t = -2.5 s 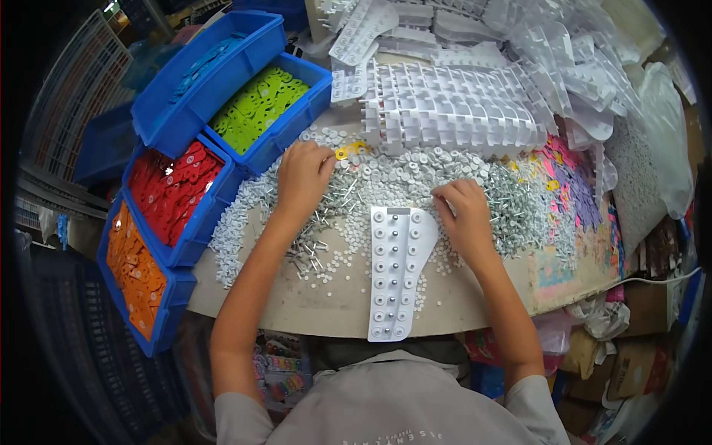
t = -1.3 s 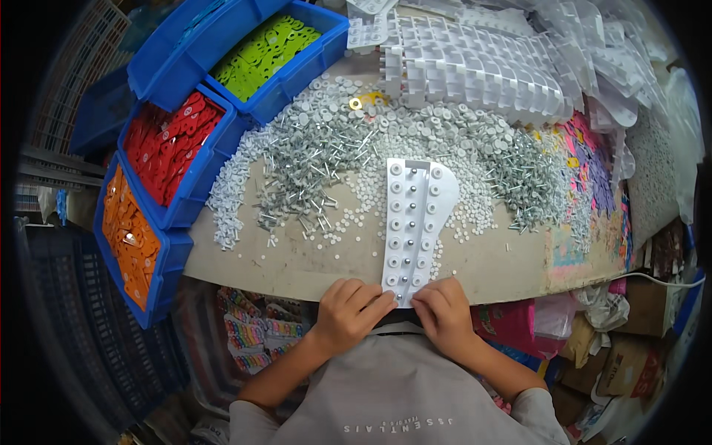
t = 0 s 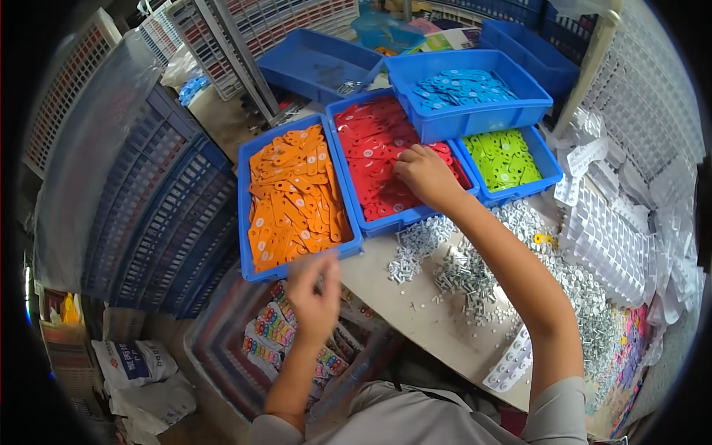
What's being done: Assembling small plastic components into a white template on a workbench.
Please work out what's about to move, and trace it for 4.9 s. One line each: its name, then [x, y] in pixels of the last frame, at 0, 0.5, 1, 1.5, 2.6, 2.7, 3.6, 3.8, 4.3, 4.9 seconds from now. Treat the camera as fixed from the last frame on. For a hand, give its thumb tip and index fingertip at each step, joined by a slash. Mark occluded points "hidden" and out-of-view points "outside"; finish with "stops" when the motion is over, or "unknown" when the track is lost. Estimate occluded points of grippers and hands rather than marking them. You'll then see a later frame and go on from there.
red xylophone key: hidden [455, 223] [555, 315] [538, 313] [534, 313] [538, 314] stops
orange xylophone key: hidden hidden [456, 266] [519, 282] [543, 303] stops
green xylophone key: hidden hidden hidden hidden hidden hidden hidden [510, 159] [552, 317] [525, 338]
blue xylophone key: hidden hidden hidden hidden hidden hidden hidden [439, 74] [487, 92] [538, 326]
left hand: [335, 264]/[333, 257] [334, 229]/[317, 230] [437, 281]/[426, 287] [515, 284]/[513, 280] [544, 264]/[552, 241] [537, 187]/[543, 164] [438, 86]/[438, 79] [437, 79]/[441, 77] [482, 101]/[479, 98] [527, 322]/[524, 318]
right hand: [400, 178]/[396, 171] [459, 233]/[451, 224] [557, 319]/[554, 321] [542, 318]/[546, 316] [531, 314]/[560, 294] [534, 314]/[559, 295] [499, 170]/[495, 167] [511, 162]/[512, 162] [553, 322]/[557, 319] [519, 339]/[540, 327]

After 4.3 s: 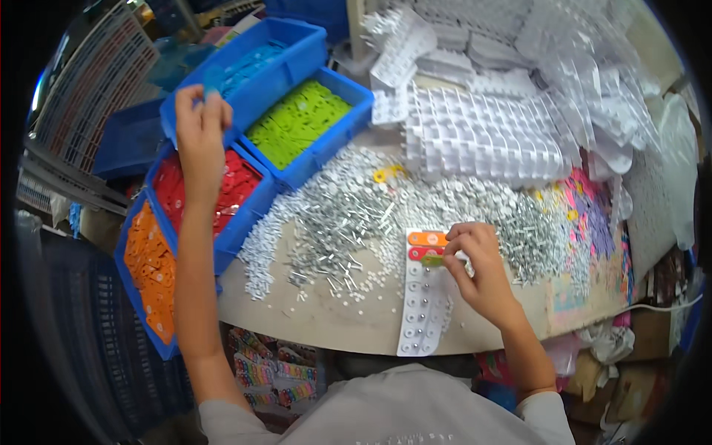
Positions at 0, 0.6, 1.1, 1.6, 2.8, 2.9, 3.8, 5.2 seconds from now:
green xylophone key: [434, 261] [430, 289] [429, 288] [434, 283] stops
blue xylophone key: [209, 92] [436, 271] stops
salmon xylophone key: hidden hidden hidden hidden [398, 193] [400, 191] [420, 296] [432, 303]
yellow xylophone key: hidden hidden hidden hidden [572, 215] [571, 216] [563, 241] [431, 327]
left hand: [219, 100]/[219, 98] [420, 272]/[416, 268] [427, 265]/[421, 249] [384, 189]/[383, 190] [385, 199]/[380, 195] [384, 195]/[382, 192] [408, 284]/[407, 279] [419, 302]/[411, 299]
right hand: [447, 261]/[449, 256] [428, 290]/[443, 267] [425, 291]/[448, 260] [442, 293]/[453, 279] [574, 218]/[573, 212] [573, 219]/[573, 212] [558, 250]/[564, 232] [440, 332]/[444, 328]

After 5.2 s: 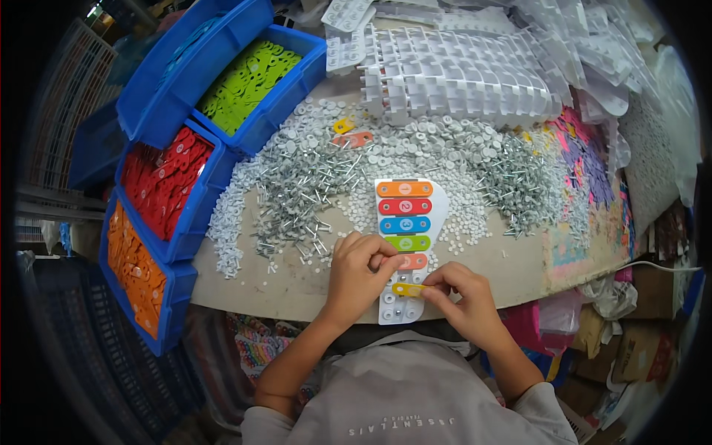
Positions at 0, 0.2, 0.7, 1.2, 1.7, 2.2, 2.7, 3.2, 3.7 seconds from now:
white plastic xylophone base: [405, 251] [405, 251] [406, 252] [397, 248] [398, 239] [400, 236] [405, 237] stops
yellow xylophone key: [409, 289] [404, 286] [405, 280] [408, 268] stops
pink xylophone key: hidden hidden hidden hidden hidden hidden hidden [475, 242] [419, 318]
left hand: [399, 260]/[389, 257] [389, 258]/[373, 244] [386, 276]/[368, 250] [391, 326]/[371, 282] [389, 314]/[370, 274] [385, 311]/[367, 272] [390, 309]/[371, 268] [373, 286]/[359, 271] [411, 320]/[404, 316]
right hand: [424, 293]/[429, 287] [419, 288]/[424, 282] [413, 280]/[431, 275] [566, 198]/[565, 196] [571, 173]/[572, 171] [555, 147]/[561, 146] [555, 138]/[561, 137] [492, 239]/[479, 227] [419, 308]/[416, 299]

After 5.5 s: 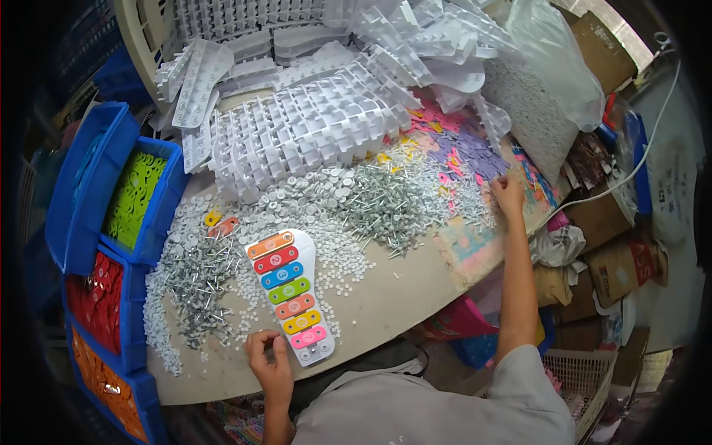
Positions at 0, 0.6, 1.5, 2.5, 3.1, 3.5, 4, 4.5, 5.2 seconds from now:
purple xylophone key: hidden [474, 192] [306, 369] [315, 353] stops
left hand: [277, 338]/[275, 336] [275, 343]/[274, 342] [318, 369]/[296, 345] [318, 348]/[286, 324] [230, 357]/[221, 354] [181, 365]/[179, 367] [174, 359]/[173, 361] [241, 317]/[241, 311] [262, 243]/[266, 244]
right hand: [493, 181]/[499, 183] [486, 203]/[485, 203] [338, 372]/[331, 367] [337, 343]/[345, 341] [365, 307]/[373, 314] [362, 310]/[368, 313] [454, 228]/[456, 226] [435, 220]/[436, 217] [303, 225]/[303, 229]

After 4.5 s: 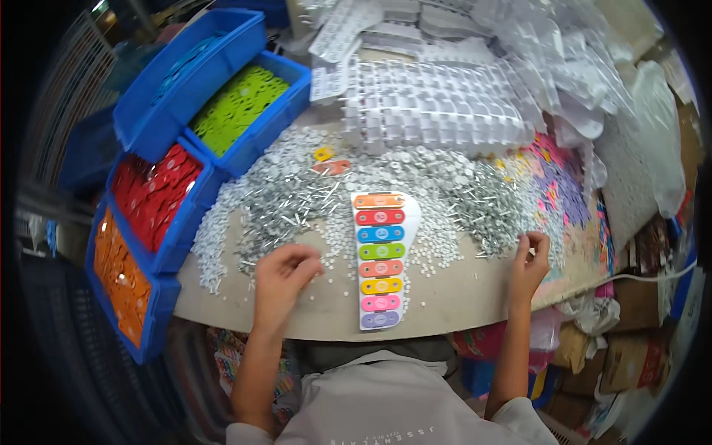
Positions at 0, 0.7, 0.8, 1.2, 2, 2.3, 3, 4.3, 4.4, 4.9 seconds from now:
left hand: [316, 260]/[317, 254] [364, 196]/[365, 199] [366, 195]/[365, 197] [375, 197]/[363, 202] [240, 202]/[241, 202] [243, 203]/[242, 198] [248, 212]/[243, 208] [367, 215]/[368, 218] [368, 217]/[367, 217] [382, 214]/[368, 211]
right hand: [521, 237]/[523, 235] [409, 195]/[407, 198] [408, 194]/[407, 196] [399, 199]/[411, 208] [538, 230]/[541, 225] [532, 236]/[536, 232] [534, 243]/[535, 240] [410, 213]/[415, 211] [410, 211]/[418, 207] [403, 213]/[413, 209]

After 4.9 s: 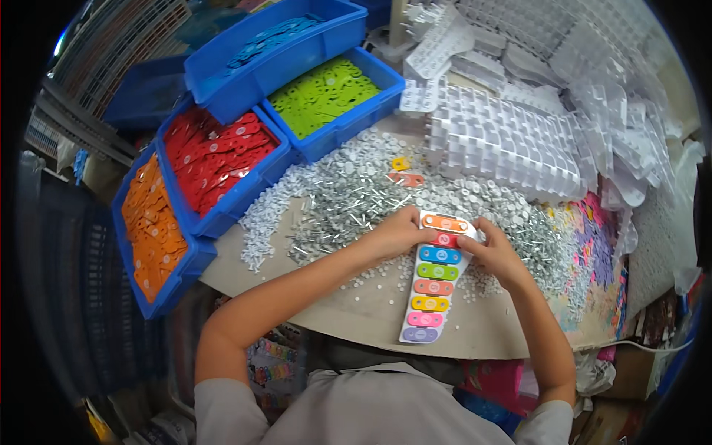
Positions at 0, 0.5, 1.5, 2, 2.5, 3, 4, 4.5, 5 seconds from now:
left hand: [438, 235]/[424, 227] [422, 233]/[413, 223] [301, 199]/[296, 197] [414, 249]/[416, 248] [421, 247]/[421, 248] [431, 253]/[421, 230] [295, 193]/[294, 188] [303, 203]/[298, 201] [402, 267]/[406, 265]
right hand: [457, 238]/[466, 236] [481, 241]/[489, 228] [568, 288]/[568, 290] [462, 258]/[457, 255] [452, 259]/[473, 237] [453, 255]/[464, 234] [561, 294]/[565, 287] stops

